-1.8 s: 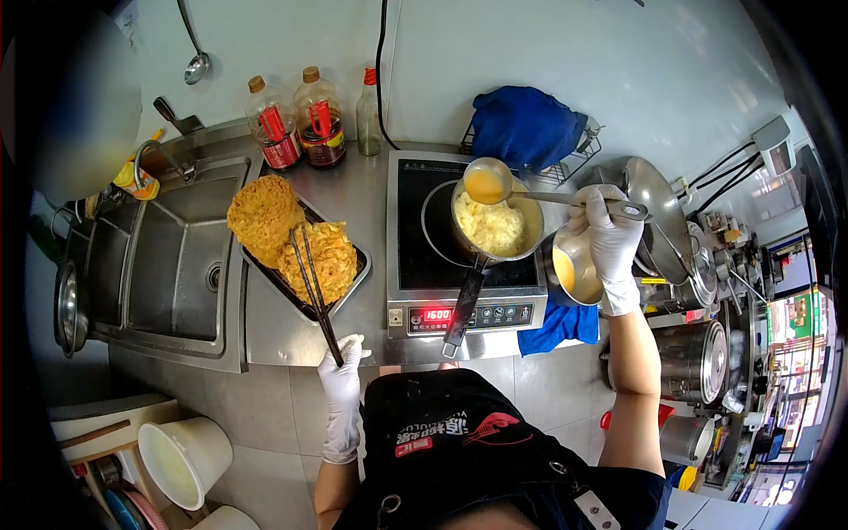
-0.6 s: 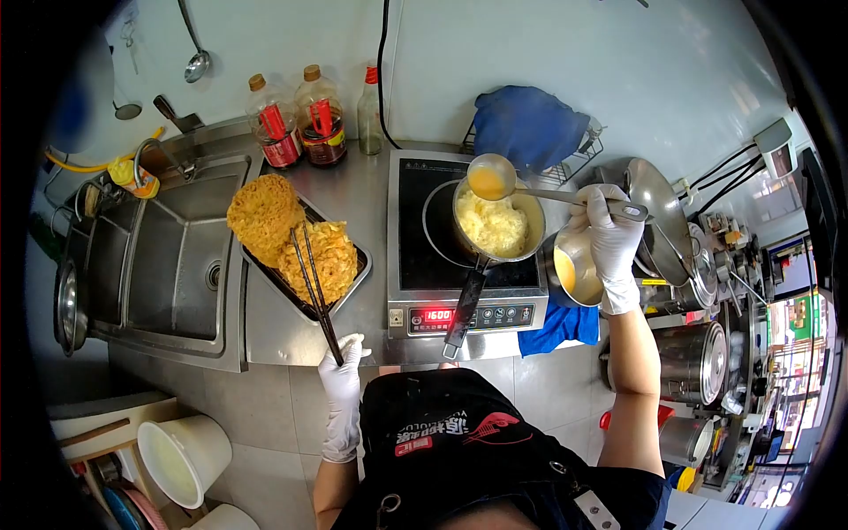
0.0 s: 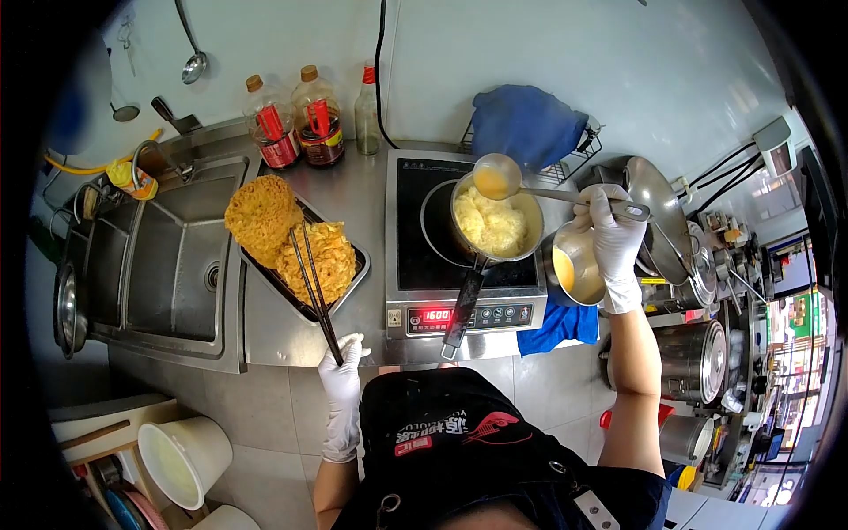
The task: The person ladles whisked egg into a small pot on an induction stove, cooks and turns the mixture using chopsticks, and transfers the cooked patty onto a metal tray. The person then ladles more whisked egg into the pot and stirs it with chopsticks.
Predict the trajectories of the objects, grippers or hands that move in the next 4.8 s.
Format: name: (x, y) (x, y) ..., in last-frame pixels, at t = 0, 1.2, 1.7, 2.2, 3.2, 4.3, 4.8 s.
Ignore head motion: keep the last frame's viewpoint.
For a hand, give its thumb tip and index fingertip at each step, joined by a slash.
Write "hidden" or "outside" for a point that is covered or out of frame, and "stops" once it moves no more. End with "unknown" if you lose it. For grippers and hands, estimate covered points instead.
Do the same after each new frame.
steel ladle: (554, 195) (560, 188) (564, 189) (574, 195) (565, 187) (560, 193) (559, 190)

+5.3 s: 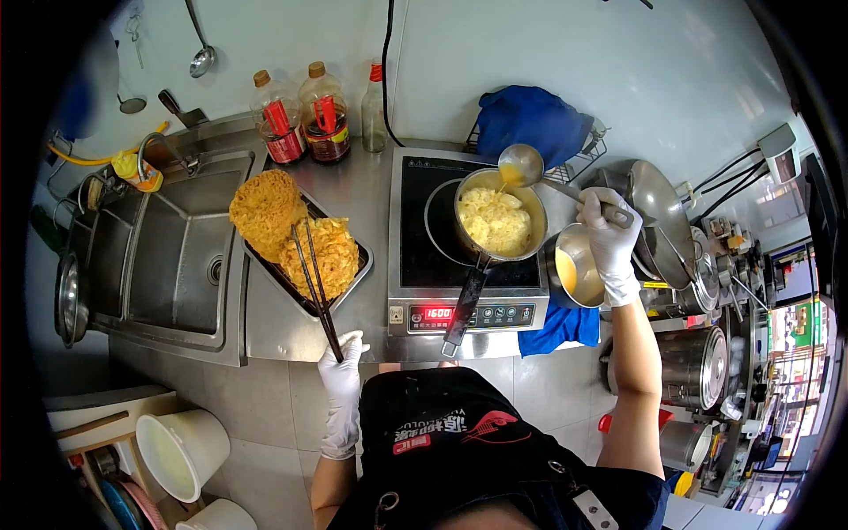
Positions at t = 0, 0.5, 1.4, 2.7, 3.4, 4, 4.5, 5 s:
steel ladle: (564, 189) (564, 189) (566, 188) (567, 187) (559, 200) (551, 214) (538, 219) (609, 277)
pair of long dark chopsticks: (318, 294) (319, 294) (317, 293) (321, 288) (323, 273) (321, 270) (334, 271) (410, 271)
right hand: (585, 196)/(583, 199) (585, 199)/(584, 202) (586, 204)/(584, 204) (580, 216)/(585, 207) (569, 243)/(568, 232) (556, 266)/(559, 246) (547, 278)/(548, 260) (635, 294)/(627, 292)

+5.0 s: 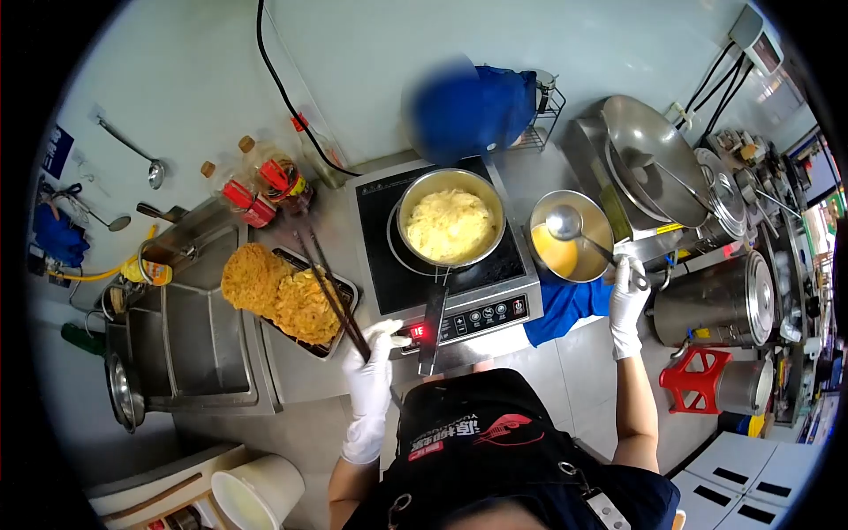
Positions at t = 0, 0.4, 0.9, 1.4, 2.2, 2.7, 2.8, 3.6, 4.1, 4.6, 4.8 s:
steel ladle: (595, 245) (584, 258) (577, 256) stops
pair of long dark chopsticks: (344, 315) (471, 278) (596, 289) (589, 288) (509, 279) (497, 274) (496, 274) (511, 284) (520, 262) (531, 226) (529, 218)
left hand: (382, 332)/(390, 325) (500, 295)/(510, 290) (601, 262)/(632, 273) (607, 292)/(610, 274) (351, 340)/(363, 329) (343, 330)/(355, 321) (343, 329)/(355, 321) (347, 323)/(359, 314) (352, 320)/(363, 312) stops
right hand: (623, 260)/(615, 259) (609, 264)/(608, 260) (592, 345)/(612, 310) (619, 325)/(614, 308) (511, 296)/(507, 281) (497, 285)/(494, 271) (496, 285)/(494, 271) (509, 290)/(510, 276) (529, 274)/(525, 262) (555, 213)/(545, 215) (553, 203)/(546, 205)

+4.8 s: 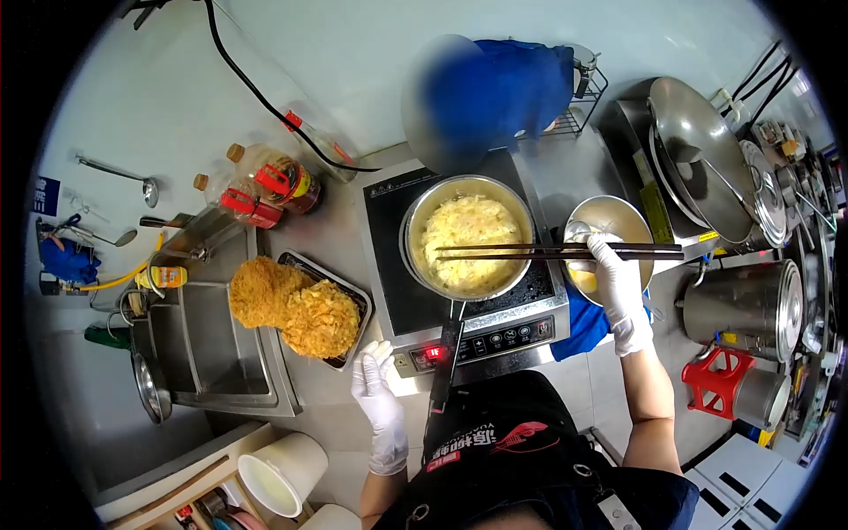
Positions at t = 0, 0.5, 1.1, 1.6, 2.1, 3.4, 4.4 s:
pair of long dark chopsticks: (563, 252) (567, 245) (575, 233) (582, 208) (557, 300) (518, 308) (564, 337)
left hand: (365, 358)/(374, 345) (364, 364)/(372, 351) (366, 358)/(373, 345) (361, 354)/(370, 341) (370, 356)/(381, 344) (408, 366)/(421, 357) (415, 365)/(429, 357)
right hand: (594, 237)/(585, 235) (607, 223)/(598, 223) (606, 203)/(600, 207) (628, 186)/(617, 189) (568, 336)/(565, 320) (523, 336)/(516, 316) (555, 335)/(556, 318)

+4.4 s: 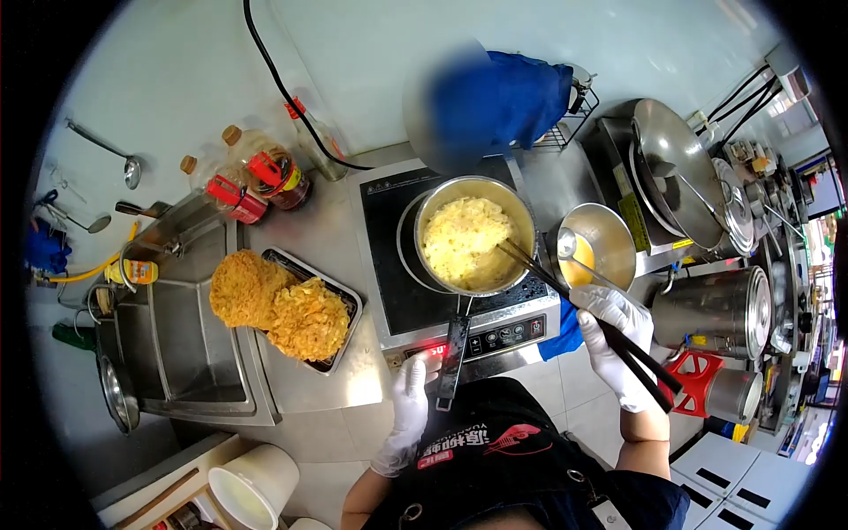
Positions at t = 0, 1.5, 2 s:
pair of long dark chopsticks: (588, 318) (566, 293) (591, 336)
left hand: (419, 363)/(431, 355) (473, 364)/(475, 363) (480, 365)/(480, 369)
right hand: (580, 316)/(580, 301) (558, 311)/(560, 289) (602, 358)/(605, 335)

